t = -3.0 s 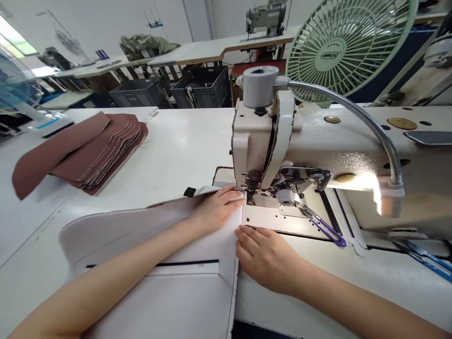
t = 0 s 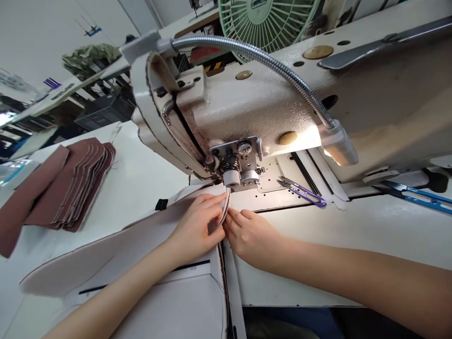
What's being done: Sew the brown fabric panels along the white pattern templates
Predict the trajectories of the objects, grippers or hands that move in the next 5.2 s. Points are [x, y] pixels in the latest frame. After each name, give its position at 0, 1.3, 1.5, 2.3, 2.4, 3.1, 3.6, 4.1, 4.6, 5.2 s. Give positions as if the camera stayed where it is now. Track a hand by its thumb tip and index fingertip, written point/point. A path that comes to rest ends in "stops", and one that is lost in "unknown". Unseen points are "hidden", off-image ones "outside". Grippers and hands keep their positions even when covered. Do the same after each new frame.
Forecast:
brown fabric assembly with white backing: [141, 282] [148, 290] [148, 289] [134, 273] [134, 273] [145, 266] [149, 255] [147, 240] [142, 224] [132, 210]
white strip with black edge: [234, 287] [242, 289] [241, 289] [238, 323] [238, 323] [239, 324] [240, 314] [238, 297] [233, 269] [228, 242]
left hand: [216, 224]/[214, 229] [216, 203]/[227, 198] [217, 203]/[227, 198] [228, 286]/[232, 253] [234, 312]/[234, 262] [211, 314]/[244, 258] [214, 289]/[239, 248] [224, 264]/[236, 237] [218, 248]/[234, 226] [221, 225]/[228, 206]
right hand: [229, 232]/[223, 224] [236, 220]/[231, 217] [237, 222]/[230, 217] [237, 285]/[229, 265] [238, 298]/[228, 275] [242, 294]/[230, 274] [237, 285]/[228, 264] [237, 267]/[230, 253] [234, 246]/[227, 233] [236, 246]/[229, 237]

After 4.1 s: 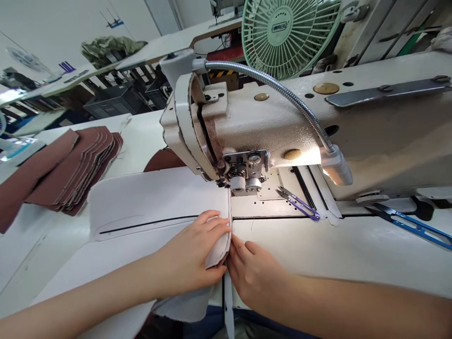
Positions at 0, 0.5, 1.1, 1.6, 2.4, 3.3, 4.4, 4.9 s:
brown fabric assembly with white backing: [148, 231] [145, 215] [138, 201] [132, 192] [143, 201] [151, 210] [146, 186] [150, 189]
white strip with black edge: [228, 297] [226, 269] [223, 243] [223, 227] hidden hidden hidden hidden
left hand: [218, 263]/[233, 239] [214, 247]/[231, 228] [219, 226]/[227, 208] [211, 218]/[220, 210] [219, 205]/[220, 205] [216, 204]/[224, 204] stops
right hand: [230, 269]/[224, 254] [229, 248]/[224, 235] [230, 248]/[225, 239] [229, 231]/[223, 220] [234, 219]/[226, 215] [229, 218]/[222, 209] [231, 215]/[217, 214] [229, 216]/[215, 217]

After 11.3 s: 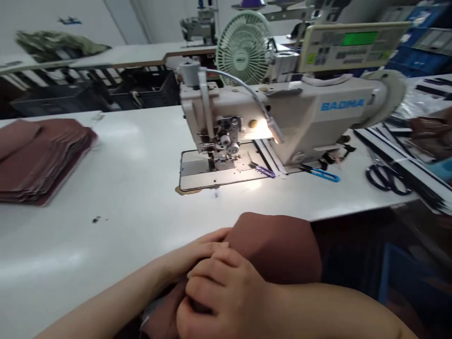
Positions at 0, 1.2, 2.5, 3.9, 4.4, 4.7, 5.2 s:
brown fabric assembly with white backing: [261, 254] [122, 238] [134, 257] [137, 242] [142, 255] [146, 265] [197, 253]
brown panel with white template backing: [14, 137] [14, 137] [14, 137] outside outside outside [83, 267]
right hand: [189, 305]/[180, 314] [163, 198]/[157, 186] [164, 210]/[155, 194] [164, 205]/[156, 193] [163, 203]/[157, 192] [163, 205]/[159, 192] [204, 205]/[184, 207]

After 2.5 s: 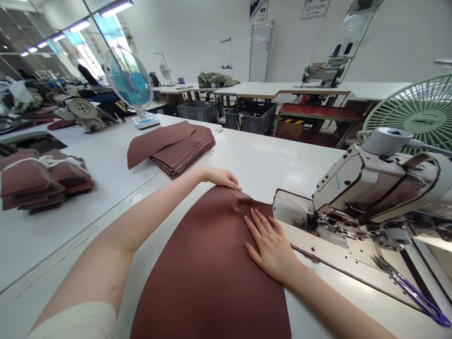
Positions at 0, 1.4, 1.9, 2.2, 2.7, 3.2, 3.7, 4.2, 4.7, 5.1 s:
brown fabric assembly with white backing: [212, 273] [215, 256] [215, 274] [214, 289] outside outside [290, 270] [290, 253] [293, 257] [300, 255]
brown panel with white template backing: [159, 140] [158, 138] [167, 173] [176, 204] [200, 295] [209, 294] [230, 295] [234, 279] [241, 272] [238, 263]
left hand: [239, 191]/[237, 194] [147, 159]/[140, 153] unknown
right hand: [248, 241]/[245, 218] [250, 235]/[246, 217] [251, 234]/[247, 217] [251, 236]/[249, 218] [300, 274]/[272, 255] [285, 296]/[278, 273] [282, 299]/[277, 275] [282, 296]/[275, 272] [280, 293]/[274, 274] [289, 291]/[282, 276]

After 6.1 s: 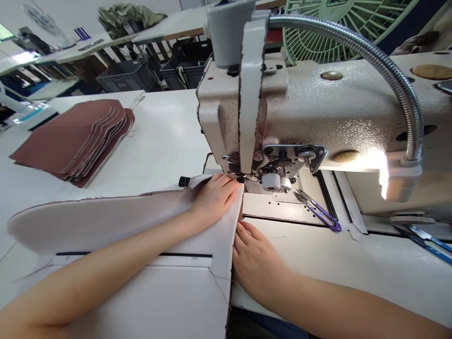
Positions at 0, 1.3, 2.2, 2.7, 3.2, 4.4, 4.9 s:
brown fabric assembly with white backing: [239, 217] [180, 168] [182, 142] [229, 273] [232, 247] [227, 207] [181, 100]
brown panel with white template backing: [134, 268] [139, 248] [143, 220] [147, 201] [145, 182] [135, 157] [129, 178]
left hand: [233, 187]/[241, 188] [217, 297]/[245, 235] [210, 270]/[245, 234] [213, 242]/[243, 222] [217, 221]/[241, 205] [220, 202]/[235, 196] [231, 196]/[235, 200]
right hand: [231, 253]/[223, 239] [229, 276]/[221, 254] [230, 285]/[222, 261] [246, 303]/[227, 248] [244, 259]/[233, 228] [245, 213]/[236, 203] [246, 211]/[235, 202]

